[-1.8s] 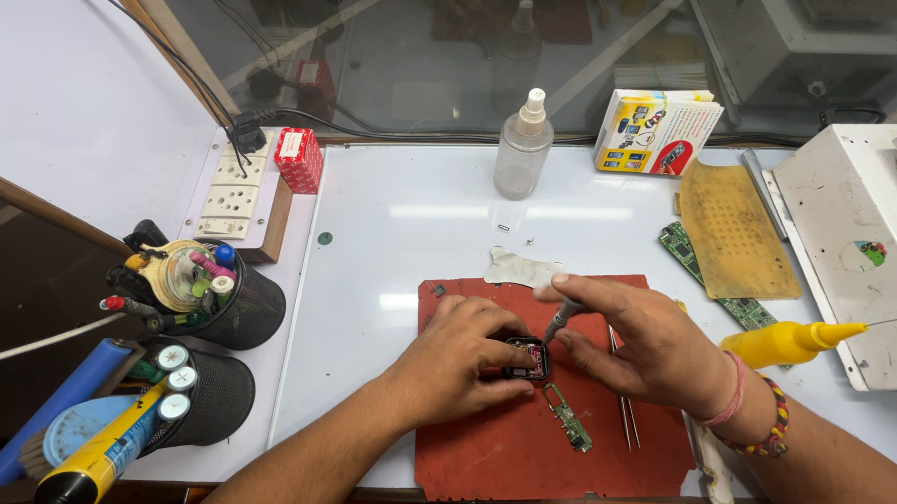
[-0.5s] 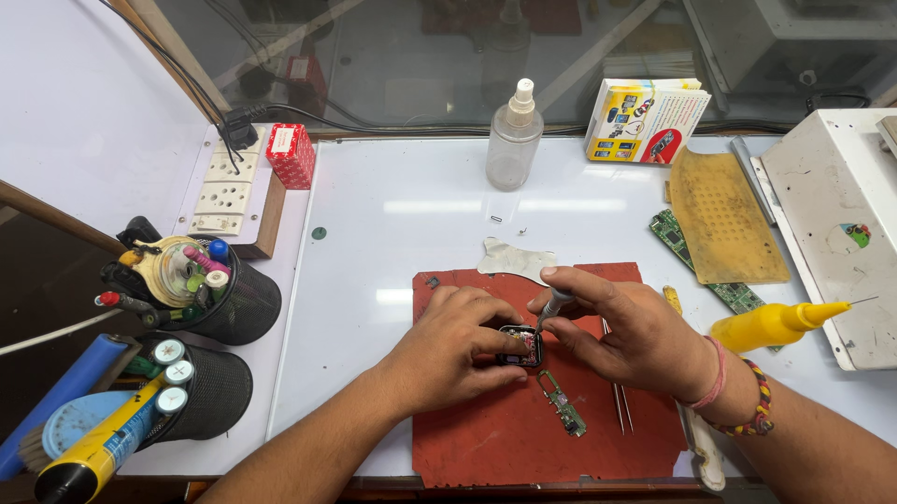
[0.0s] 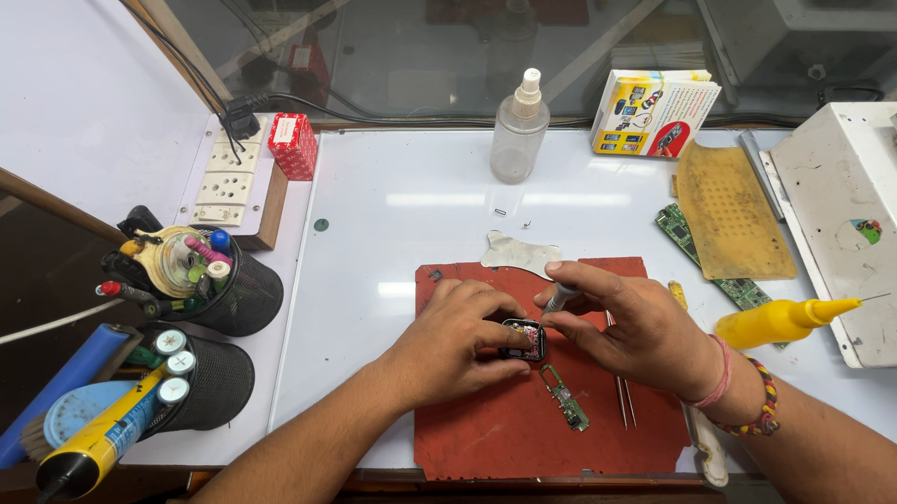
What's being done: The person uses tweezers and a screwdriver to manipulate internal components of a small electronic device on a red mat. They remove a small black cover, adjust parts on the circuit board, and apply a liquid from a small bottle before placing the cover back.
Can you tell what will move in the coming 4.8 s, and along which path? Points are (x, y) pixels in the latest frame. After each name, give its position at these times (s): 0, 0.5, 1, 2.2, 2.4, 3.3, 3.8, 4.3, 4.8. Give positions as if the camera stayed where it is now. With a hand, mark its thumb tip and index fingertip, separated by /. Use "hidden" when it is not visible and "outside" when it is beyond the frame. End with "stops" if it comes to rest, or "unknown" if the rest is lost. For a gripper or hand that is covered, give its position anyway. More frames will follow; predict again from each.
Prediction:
small black open smartwatch body: (521, 340) (522, 343) (522, 364) (517, 382) (517, 381) (518, 383) (518, 385) (519, 369) (518, 363)
silver precision screwdriver: (555, 302) (556, 302) (558, 325) (559, 342) (558, 342) (556, 345) (556, 346) (585, 342) (562, 386)
left hand: (523, 380)/(531, 353) (524, 383)/(530, 356) (518, 404)/(521, 374) (513, 443)/(533, 344) (515, 444)/(534, 347) (517, 444)/(530, 363) (517, 441)/(511, 394) (519, 419)/(523, 362) (517, 416)/(532, 327)
right hand: (553, 328)/(551, 267) (558, 329)/(556, 265) (555, 353)/(551, 290) (553, 367)/(554, 307) (552, 367)/(551, 306) (550, 371)/(545, 314) (556, 374)/(547, 319) (575, 362)/(570, 307) (576, 403)/(516, 373)

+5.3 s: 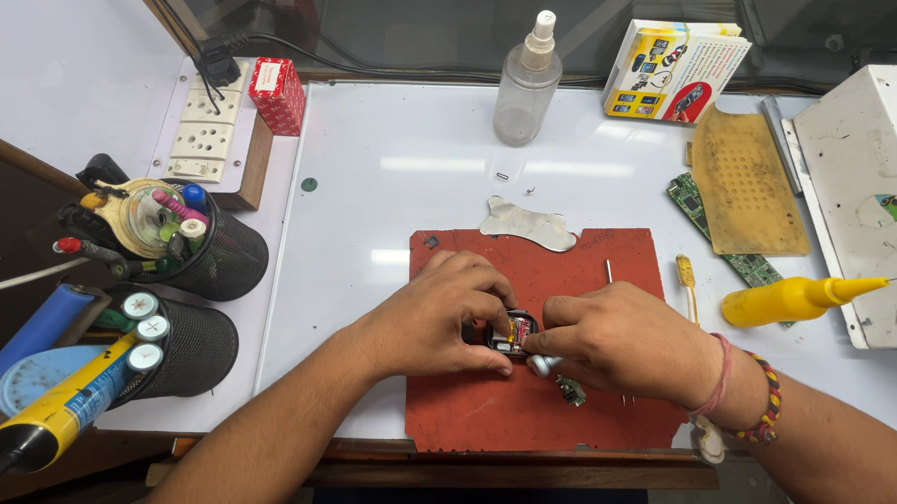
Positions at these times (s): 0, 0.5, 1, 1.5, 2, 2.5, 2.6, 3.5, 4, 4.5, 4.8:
silver precision screwdriver: (551, 361) (548, 355) (548, 357) (547, 350) (546, 352) (546, 353) (547, 355) (563, 303) (575, 267) stops
left hand: (505, 383)/(495, 345) (507, 386)/(507, 342) (508, 385)/(506, 343) (510, 383)/(508, 344) (510, 384)/(506, 348) (511, 383)/(501, 349) (511, 385)/(502, 345) (501, 371)/(496, 347) (499, 370)/(497, 339) (500, 361)/(491, 344) (498, 371)/(491, 345)
right hand: (550, 372)/(524, 348) (556, 368)/(523, 340) (557, 369)/(520, 346) (556, 365)/(532, 345) (556, 370)/(532, 348) (557, 371)/(524, 347) (555, 370)/(529, 350) (559, 328)/(550, 308) (539, 371)/(533, 351) (537, 375)/(521, 353) (538, 373)/(514, 350)

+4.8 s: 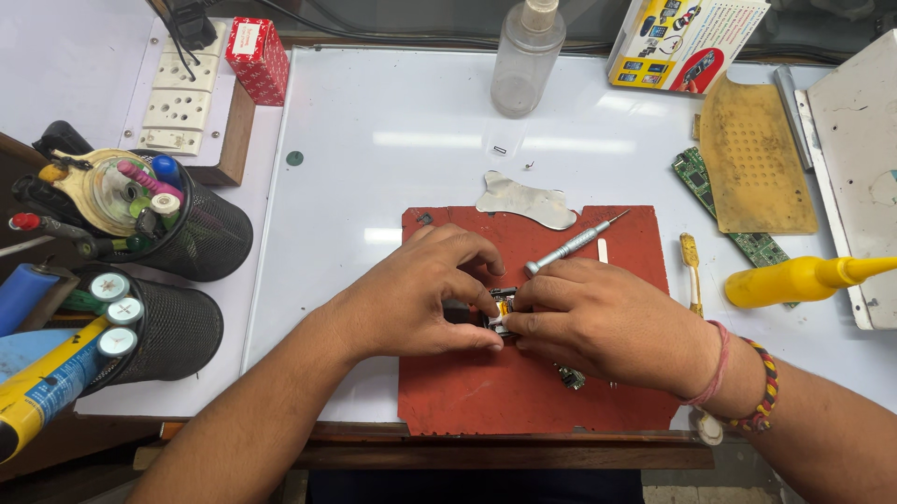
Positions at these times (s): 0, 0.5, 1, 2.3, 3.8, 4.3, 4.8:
metal tweezers: (603, 253) (603, 253) (603, 253) (603, 253) (611, 311) (621, 251) (589, 284)
left hand: (494, 351)/(486, 324) (492, 355)/(485, 327) (493, 355)/(484, 327) (499, 361)/(497, 318) (498, 358)/(491, 327) (498, 361)/(501, 300) (494, 359)/(482, 333)
right hand: (534, 353)/(510, 329) (531, 353)/(515, 334) (530, 353)/(513, 329) (543, 345)/(525, 333) (592, 328)/(608, 300) (611, 305)/(591, 223) (542, 320)/(572, 311)

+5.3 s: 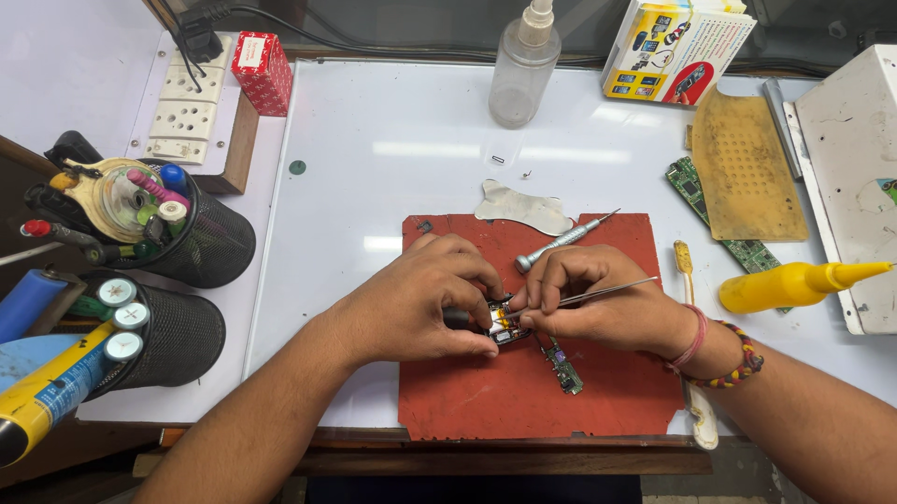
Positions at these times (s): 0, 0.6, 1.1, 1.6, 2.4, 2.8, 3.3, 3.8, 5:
metal tweezers: (583, 297) (585, 301) (586, 309) (585, 319) (579, 322) (579, 323) (576, 329) (577, 338) (582, 321)
left hand: (491, 363)/(480, 339) (491, 364)/(478, 341) (492, 364)/(481, 338) (493, 363)/(496, 322) (492, 366)/(489, 328) (494, 365)/(485, 309) (492, 369)/(483, 319) (491, 365)/(484, 315) (485, 354)/(489, 309)
right hand: (535, 322)/(556, 318) (537, 328)/(563, 323) (540, 333)/(563, 329) (534, 340)/(560, 334) (526, 340)/(548, 332) (525, 338)/(545, 329) (522, 336)/(545, 329) (525, 333)/(541, 326) (537, 346)/(559, 340)

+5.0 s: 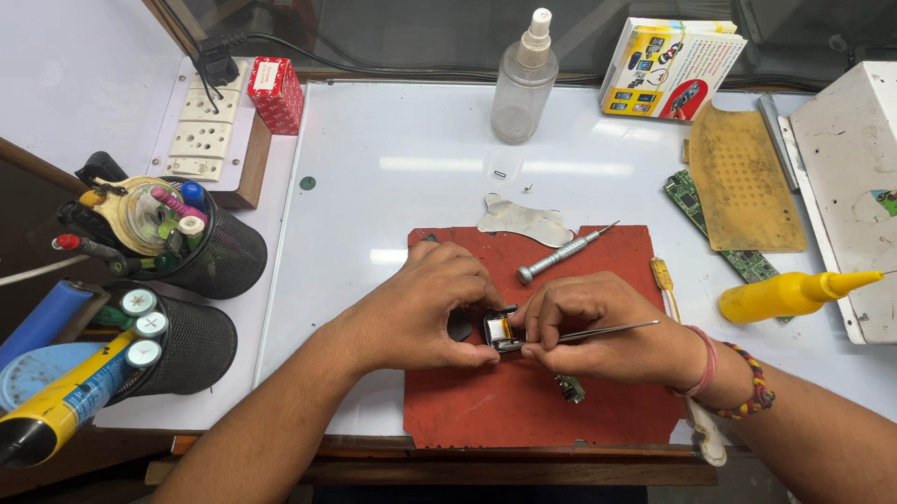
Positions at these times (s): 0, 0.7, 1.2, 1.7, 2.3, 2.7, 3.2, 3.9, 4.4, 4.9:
metal tweezers: (583, 333) (590, 336) (613, 336) (617, 326) (596, 327) (582, 326) (581, 332) (577, 329) (577, 325) (584, 331)
right hand: (539, 358)/(560, 352) (548, 359)/(569, 355) (566, 352)/(587, 351) (556, 342)/(586, 338) (539, 339)/(566, 329) (534, 342)/(558, 333) (532, 361)/(555, 347) (530, 353)/(548, 344) (540, 352)/(554, 346) (529, 346)/(551, 334)

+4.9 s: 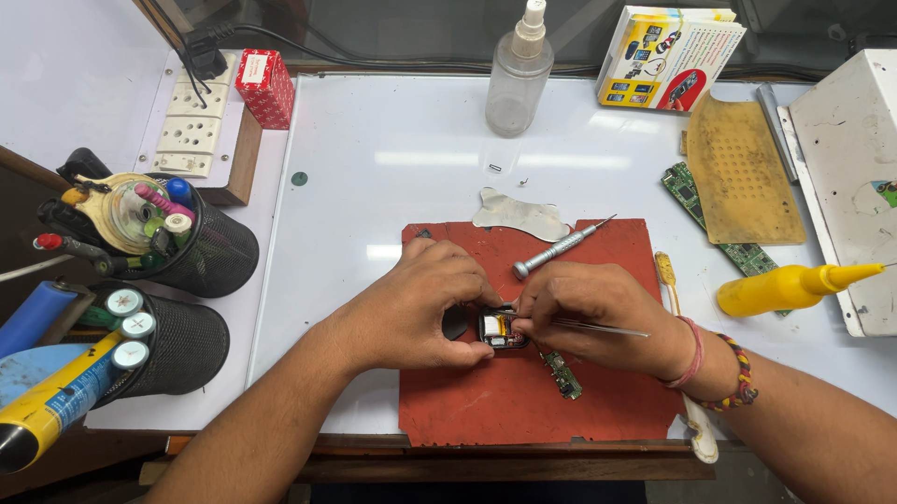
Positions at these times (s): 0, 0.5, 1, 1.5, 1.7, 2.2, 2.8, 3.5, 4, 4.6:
metal tweezers: (579, 325) (578, 323) (580, 316) (589, 316) (600, 314) (608, 316) (590, 325) (582, 329) stops
right hand: (524, 341)/(546, 329) (525, 338)/(544, 326) (528, 329)/(547, 320) (532, 321)/(557, 318) (538, 319)/(563, 316) (544, 320)/(570, 317) (534, 337)/(557, 327) (532, 352)/(552, 340) (526, 346)/(546, 335) (532, 351)/(552, 339)

